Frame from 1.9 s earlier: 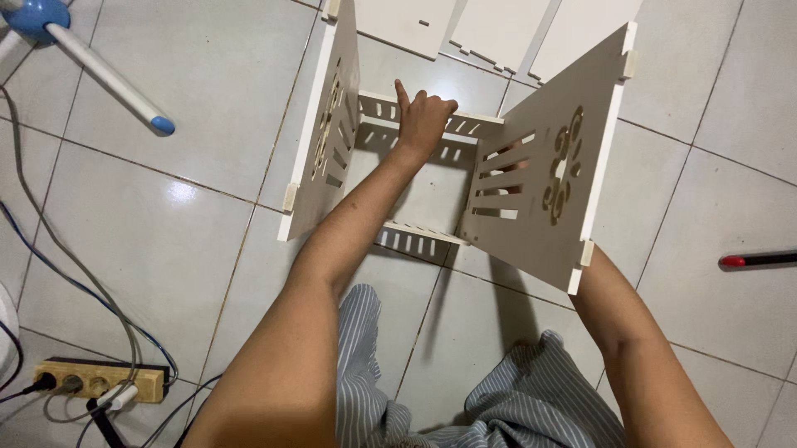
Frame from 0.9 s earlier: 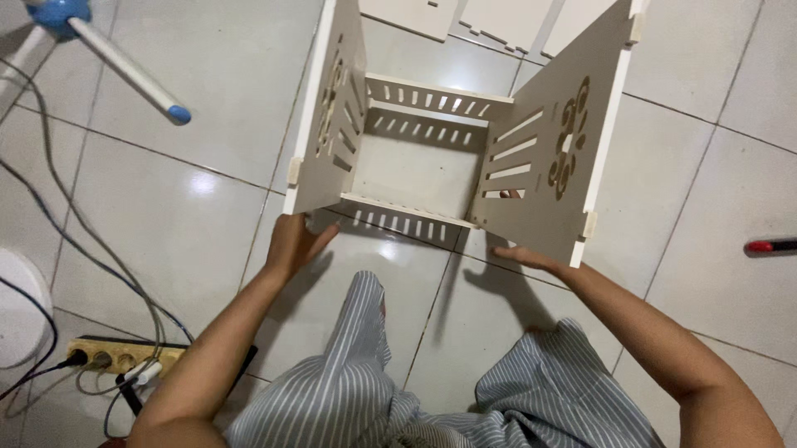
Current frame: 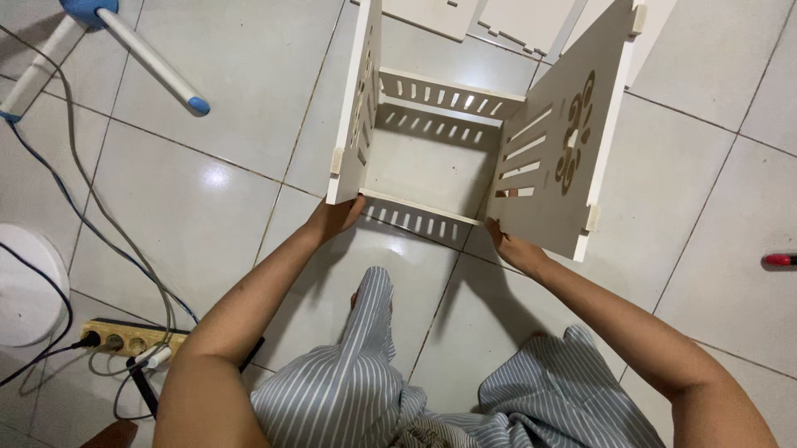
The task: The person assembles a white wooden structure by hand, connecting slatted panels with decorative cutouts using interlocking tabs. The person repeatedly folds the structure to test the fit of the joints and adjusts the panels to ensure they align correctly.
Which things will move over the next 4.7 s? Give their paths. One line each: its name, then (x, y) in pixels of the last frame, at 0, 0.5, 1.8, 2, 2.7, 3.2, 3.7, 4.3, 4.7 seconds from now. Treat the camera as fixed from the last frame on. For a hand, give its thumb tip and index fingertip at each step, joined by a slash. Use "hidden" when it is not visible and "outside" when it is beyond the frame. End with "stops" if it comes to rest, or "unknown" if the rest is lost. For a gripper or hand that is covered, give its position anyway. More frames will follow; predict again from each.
white slatted side panel with scroll cutout: (550, 143) (560, 150) (569, 165) (581, 173) (645, 149) (627, 149) (583, 123) (569, 121) (543, 127)
white rack frame with slotted crosspieces: (361, 115) (362, 118) (350, 122) (362, 129) (398, 120) (398, 127) (395, 127) (384, 123) (372, 129)
left hand: (361, 201)/(356, 200) (349, 199)/(355, 190) (348, 108)/(369, 105) (365, 119)/(381, 115) (382, 166)/(382, 157) (383, 158)/(378, 147) (344, 84)/(368, 71) (310, 57)/(361, 52) (272, 37)/(345, 37)
right hand: (488, 219)/(515, 187) (483, 223)/(503, 197) (521, 173)/(542, 142) (536, 172)/(553, 146) (613, 150)/(614, 139) (627, 91)/(618, 92) (624, 76)/(621, 79) (611, 82)/(602, 90) (595, 84)/(592, 92)

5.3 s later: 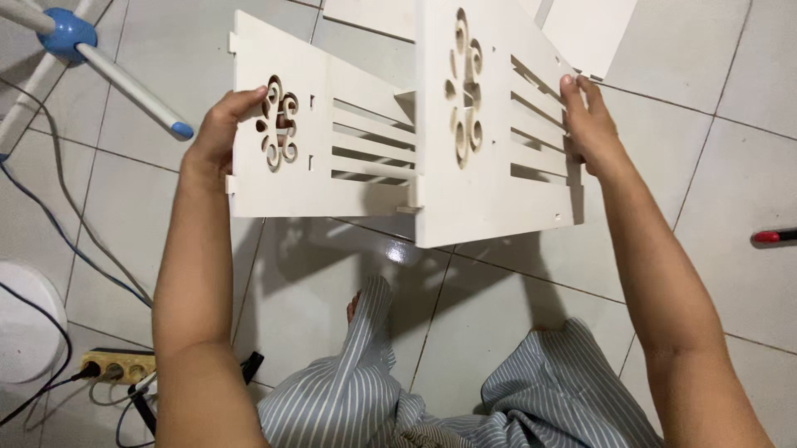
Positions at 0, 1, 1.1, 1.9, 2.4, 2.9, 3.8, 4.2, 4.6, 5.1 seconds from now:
white slatted side panel with scroll cutout: (504, 118) (436, 119) (433, 121) (433, 112) (425, 115) (422, 114) (419, 119) (418, 122) stops
white rack frame with slotted crosspieces: (339, 139) (426, 130) (422, 133) (435, 126) (439, 133) stops
left hand: (261, 91)/(284, 102) (361, 148)/(351, 131) (373, 157)/(363, 135) (454, 192)/(454, 178) (445, 208)/(450, 191) (425, 184)/(434, 173) (425, 187)/(435, 173) (422, 187)/(431, 173) (422, 186)/(433, 175) (422, 190)/(431, 182)
right hand: (566, 78)/(579, 76) (549, 61)/(580, 22) (551, 61)/(577, 25) (559, 54)/(582, 16) (560, 60)/(583, 22) (553, 73)/(567, 52) (567, 33)/(551, 36) (561, 43)/(558, 45) (562, 29)/(548, 44) (560, 33)/(547, 44)

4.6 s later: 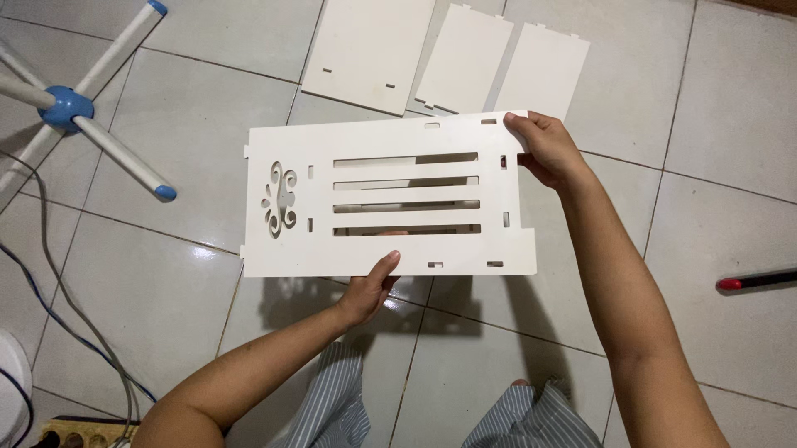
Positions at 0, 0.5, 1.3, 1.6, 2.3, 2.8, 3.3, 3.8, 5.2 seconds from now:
white slatted side panel with scroll cutout: (389, 197) (387, 198) (392, 197) (390, 196) (390, 197) (396, 196) (385, 185) (389, 178) (390, 194)
white rack frame with slotted crosspieces: (403, 207) (403, 207) (403, 207) (403, 207) (403, 207) (403, 207) (457, 216) (407, 209) (407, 209)
left hand: (394, 254)/(405, 242) (395, 257)/(404, 248) (401, 257)/(411, 241) (398, 257)/(408, 241) (401, 259)/(408, 243) (411, 265)/(407, 270) (423, 272)/(424, 256) (409, 307)/(398, 249) (302, 261)/(327, 254)
right hand: (508, 118)/(499, 129) (507, 121)/(498, 129) (517, 257)/(514, 242) (512, 267)/(506, 261) (510, 261)/(503, 259) (513, 262)/(504, 258) (492, 269)/(477, 256) (507, 249)/(491, 207) (513, 220)/(502, 203)

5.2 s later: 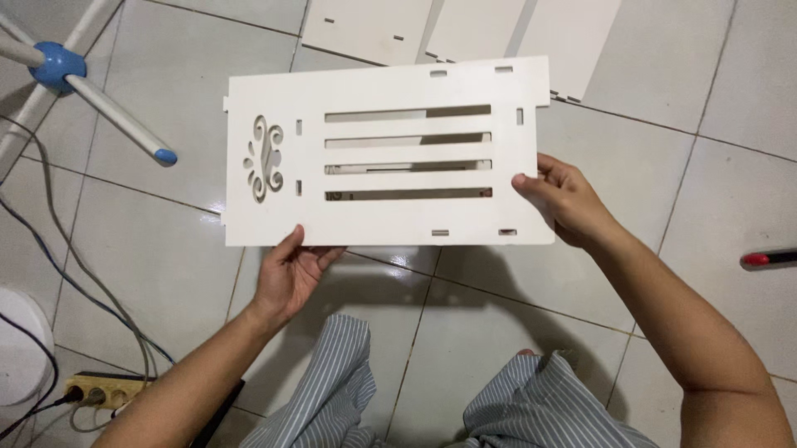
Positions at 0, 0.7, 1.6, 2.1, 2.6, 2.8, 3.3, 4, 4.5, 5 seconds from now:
white slatted side panel with scroll cutout: (389, 156) (391, 159) (390, 163) (391, 162) (389, 161) (387, 162) (386, 157) (393, 252) (393, 266) (382, 269)
left hand: (298, 224)/(325, 218) (305, 222)/(332, 216) (305, 224)/(331, 218) (307, 223)/(334, 219) (305, 226)/(333, 221) (305, 225)/(331, 219) (306, 226)/(335, 220) (224, 291)/(234, 262) (214, 289)/(217, 269) (228, 291)/(225, 293)
right hand: (517, 183)/(507, 167) (519, 188)/(509, 171) (520, 67)/(527, 39) (443, 77)/(444, 75) (451, 75)/(442, 72) (450, 78)/(441, 73) (456, 72)/(447, 63) (532, 194)/(514, 182) (520, 206)/(512, 197) (504, 231)/(510, 226)

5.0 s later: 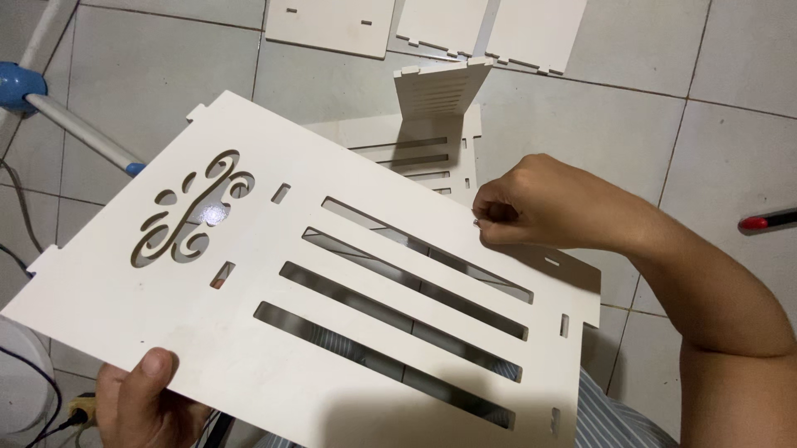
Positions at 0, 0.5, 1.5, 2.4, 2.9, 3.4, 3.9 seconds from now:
white slatted side panel with scroll cutout: (342, 292) (337, 295) (313, 274) (356, 201) (361, 147) (355, 137) (357, 140)
left hand: (160, 344)/(178, 329) (147, 343)/(169, 327) (87, 351)/(91, 321) (251, 295)/(278, 277) (284, 246)/(310, 235) (272, 231)/(300, 221) (275, 233)/(302, 224)
right hand: (482, 235)/(490, 227) (484, 235)/(482, 221) (541, 220)/(515, 203) (545, 100)/(535, 89) (506, 18)/outside (495, 15)/outside (502, 17)/outside

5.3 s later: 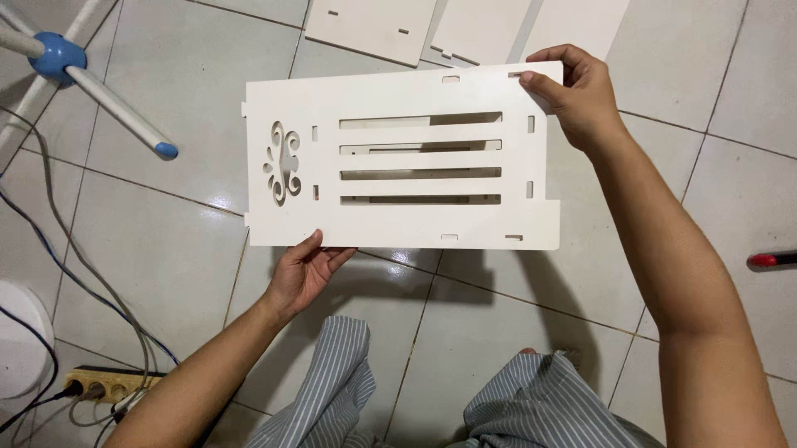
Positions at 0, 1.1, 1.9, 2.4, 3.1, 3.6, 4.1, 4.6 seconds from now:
left hand: (318, 229)/(339, 224) (344, 226)/(358, 224) (403, 239)/(419, 245) (439, 233)/(447, 234) (436, 236)/(446, 240) (442, 239)/(447, 241) (445, 240)/(451, 247) (429, 93)/(424, 61)
right hand: (526, 77)/(529, 66) (530, 144)/(557, 120) (517, 190)/(519, 190) (519, 187)/(523, 187) (537, 216)/(529, 216) (528, 219)/(525, 213) (521, 224)/(524, 215) (523, 225)/(526, 216)

